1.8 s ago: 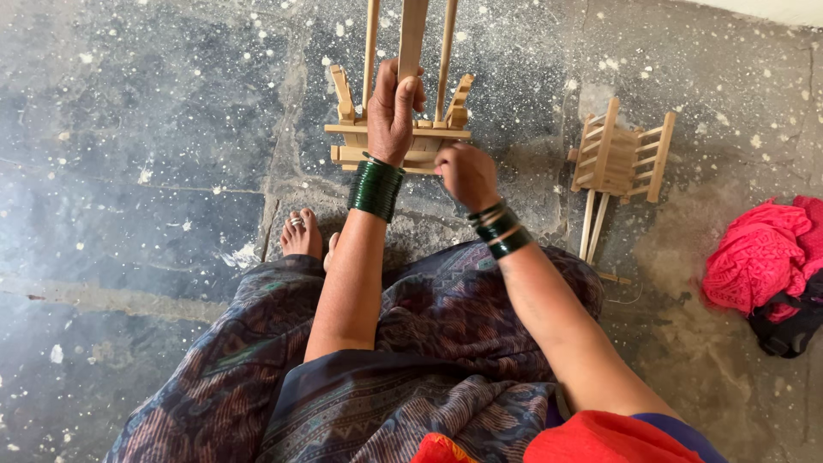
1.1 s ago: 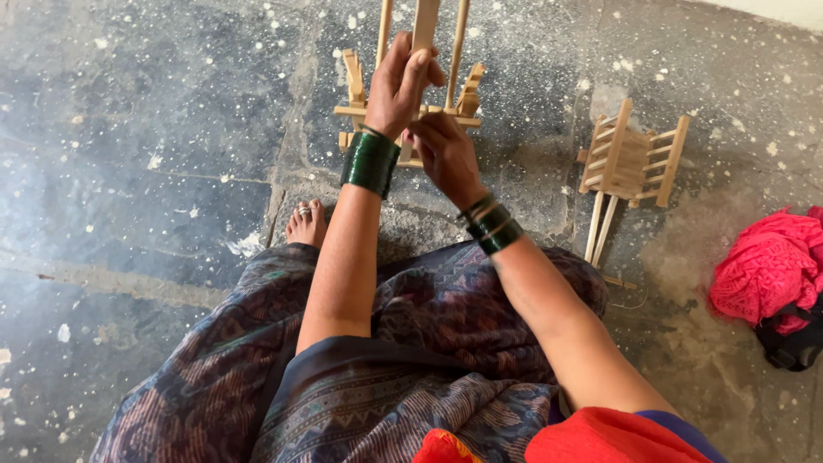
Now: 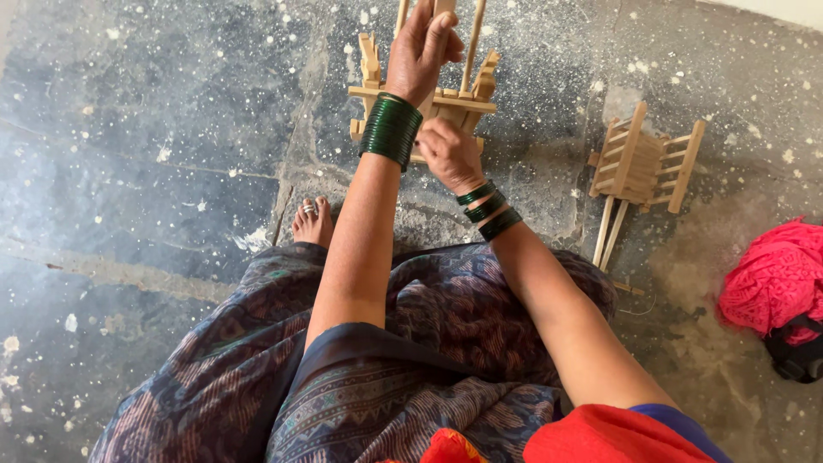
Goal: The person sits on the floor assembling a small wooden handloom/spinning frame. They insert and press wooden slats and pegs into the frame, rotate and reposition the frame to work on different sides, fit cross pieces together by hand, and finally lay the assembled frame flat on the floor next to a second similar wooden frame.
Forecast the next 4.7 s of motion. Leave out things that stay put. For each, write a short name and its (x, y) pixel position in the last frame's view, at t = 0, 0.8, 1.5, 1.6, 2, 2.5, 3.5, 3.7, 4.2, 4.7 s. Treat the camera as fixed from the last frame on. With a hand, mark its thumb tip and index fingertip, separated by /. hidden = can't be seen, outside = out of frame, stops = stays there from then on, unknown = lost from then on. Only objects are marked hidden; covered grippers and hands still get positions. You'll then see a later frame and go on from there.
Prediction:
left hand: (447, 19)/(455, 14) (437, 0)/(446, 5) (434, 2)/(441, 6) (433, 3)/(439, 7) (429, 3)/(438, 9) (432, 3)/(439, 8) (435, 5)/(443, 11) (434, 7)/(442, 10) (435, 5)/(445, 11) (439, 5)/(448, 13)
right hand: (424, 139)/(422, 141) (471, 133)/(471, 136) (482, 161)/(482, 163) (483, 153)/(484, 155) (487, 144)/(485, 146) (490, 147)/(491, 152) (494, 137)/(491, 139) (487, 139)/(484, 138) (458, 130)/(455, 140) (471, 131)/(467, 139)

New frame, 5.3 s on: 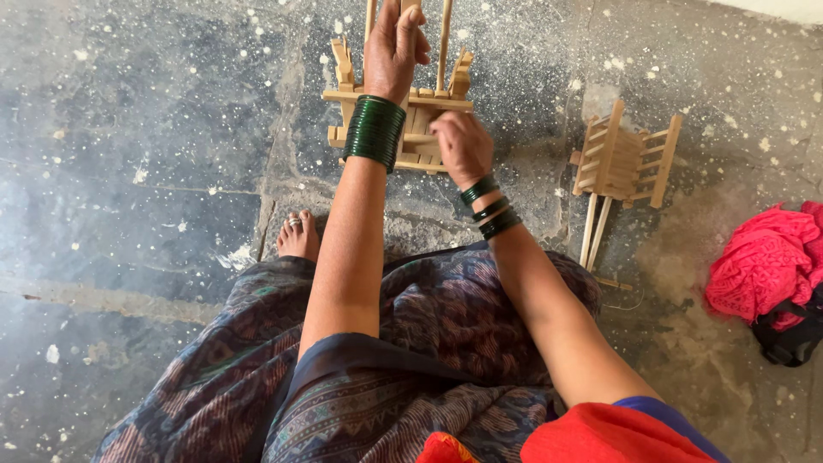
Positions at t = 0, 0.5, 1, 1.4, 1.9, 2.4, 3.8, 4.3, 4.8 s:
left hand: (415, 9)/(425, 14) (412, 13)/(422, 13) (419, 17)/(426, 14) (417, 15)/(425, 21) (411, 5)/(419, 11) (410, 12)/(416, 26) stops
right hand: (441, 124)/(435, 127) (429, 141)/(423, 136) (416, 145)/(413, 143) (412, 138)/(411, 142) (374, 137)/(377, 137) (341, 151)/(349, 164) (469, 101)/(458, 102) (477, 108)/(471, 108) (482, 110)/(478, 110)

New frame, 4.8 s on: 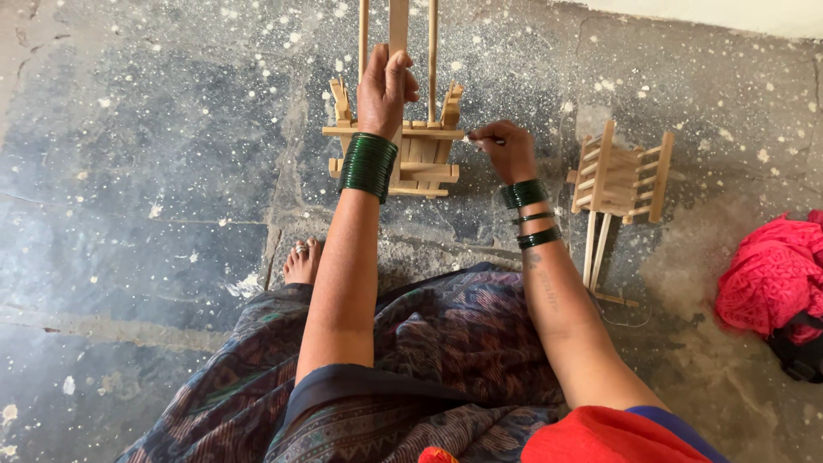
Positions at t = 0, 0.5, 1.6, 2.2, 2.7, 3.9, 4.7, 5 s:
large wooden slatted cart frame with long poles: (397, 132) (395, 132) (402, 130) (401, 133) (400, 139) (396, 145) (389, 115) (414, 125)
left hand: (399, 55)/(407, 66) (396, 54)/(404, 67) (410, 69)/(418, 52) (407, 80)/(411, 58) (405, 90)/(409, 70) (403, 119)/(376, 81) (402, 123)/(355, 81) (404, 118)/(380, 77)
right hand: (479, 134)/(475, 135) (469, 135)/(464, 135) (407, 42)/(394, 43) (458, 58)/(449, 64) (460, 66)/(454, 65) (462, 145)/(455, 136) (418, 197)/(411, 192) (461, 159)/(457, 149)

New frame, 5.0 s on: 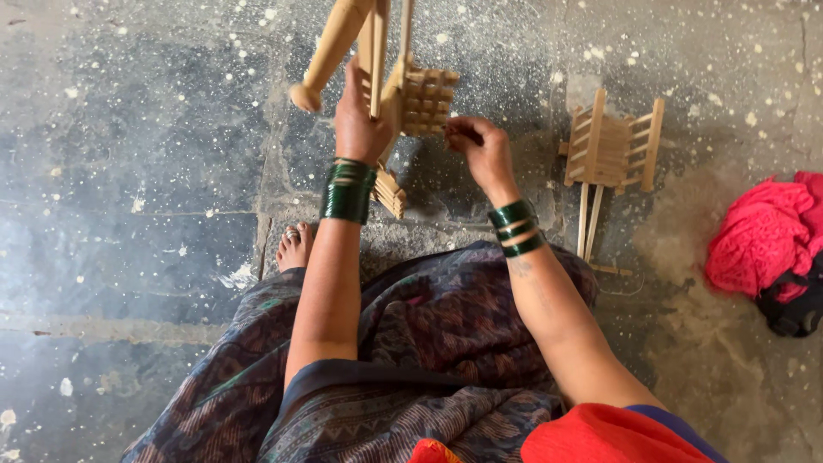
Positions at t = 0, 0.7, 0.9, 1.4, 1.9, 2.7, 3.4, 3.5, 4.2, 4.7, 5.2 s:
large wooden slatted cart frame with long poles: (401, 103) (393, 121) (391, 119) (401, 122) (405, 122) (413, 116) (412, 115) (411, 115) (414, 109) stops
left hand: (390, 96)/(364, 53) (368, 84)/(343, 46) (375, 86)/(352, 51) (387, 90)/(365, 85) (396, 119)/(374, 102) (421, 155)/(368, 107) (428, 163)/(378, 99) (427, 160)/(377, 97) (423, 167)/(374, 98) (423, 166)/(377, 103) (426, 173)/(382, 111)
right hand: (451, 136)/(447, 125) (384, 115)/(383, 106) (389, 107)/(388, 101) (396, 107)/(397, 99) (402, 95)/(399, 93) (406, 99)/(400, 100) (402, 107)/(401, 104) (402, 102)/(402, 98) (397, 132)/(393, 123) (452, 58)/(453, 50) (457, 7)/(455, 7)

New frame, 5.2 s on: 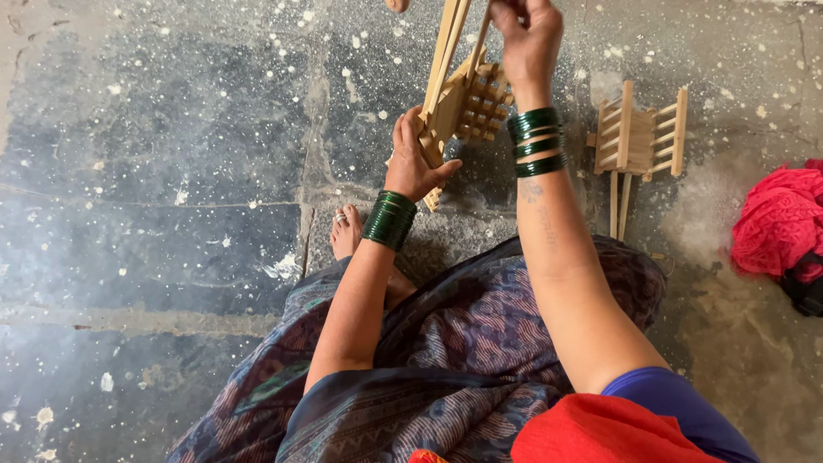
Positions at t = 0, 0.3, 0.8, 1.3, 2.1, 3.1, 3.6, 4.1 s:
large wooden slatted cart frame with long poles: (450, 103) (448, 103) (446, 103) (444, 105) (450, 114) (426, 111) stops
left hand: (458, 166)/(417, 106) (457, 162)/(415, 103) (454, 161)/(413, 100) (449, 158)/(409, 99) (424, 163)/(391, 104) (368, 130)/(363, 77) stops
right hand: (495, 5)/(493, 5) (476, 53)/(474, 48) (474, 57)/(471, 48) (468, 88)/(466, 79) (524, 91)/(522, 82) (482, 67)/(479, 59) (474, 50)/(475, 51) outside

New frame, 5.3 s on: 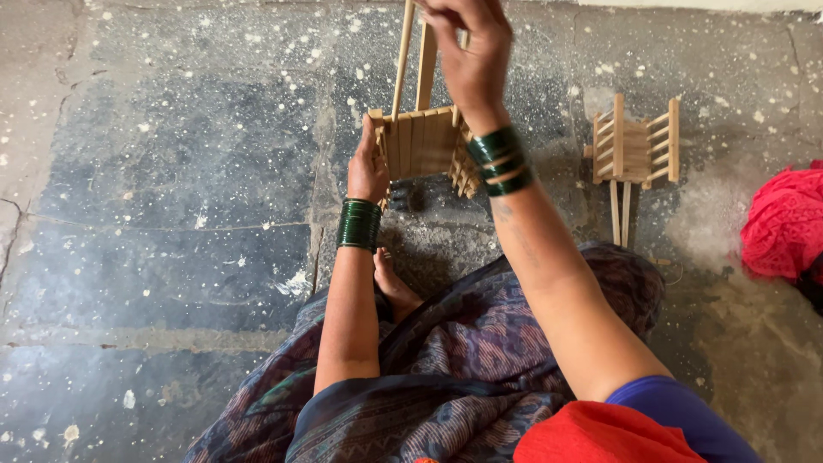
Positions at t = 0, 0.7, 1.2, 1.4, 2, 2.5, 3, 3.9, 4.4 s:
right hand: (432, 9)/(431, 7) (396, 94)/(395, 97) (387, 137)/(384, 130) (389, 139)/(386, 132) (393, 174)/(393, 173) (385, 176)/(384, 180) (386, 185)/(385, 181) (394, 185)/(393, 178) (492, 119)/(493, 117)

